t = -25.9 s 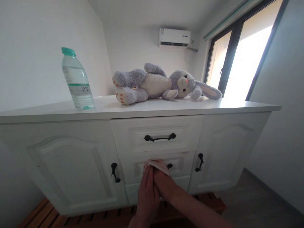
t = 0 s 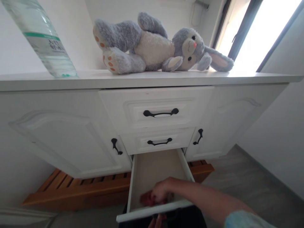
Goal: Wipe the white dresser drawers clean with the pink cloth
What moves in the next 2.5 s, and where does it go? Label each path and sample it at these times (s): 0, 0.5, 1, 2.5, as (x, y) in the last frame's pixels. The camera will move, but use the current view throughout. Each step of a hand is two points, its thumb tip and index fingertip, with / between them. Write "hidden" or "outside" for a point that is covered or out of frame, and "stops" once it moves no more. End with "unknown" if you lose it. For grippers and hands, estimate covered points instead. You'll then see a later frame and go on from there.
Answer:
pink cloth: (147, 199) (131, 200) (135, 205) (136, 160)
white drawer with black handle: hidden hidden (163, 183) (159, 159)
right hand: (152, 206)/(151, 207) (139, 211)/(131, 216) outside (134, 167)/(130, 165)

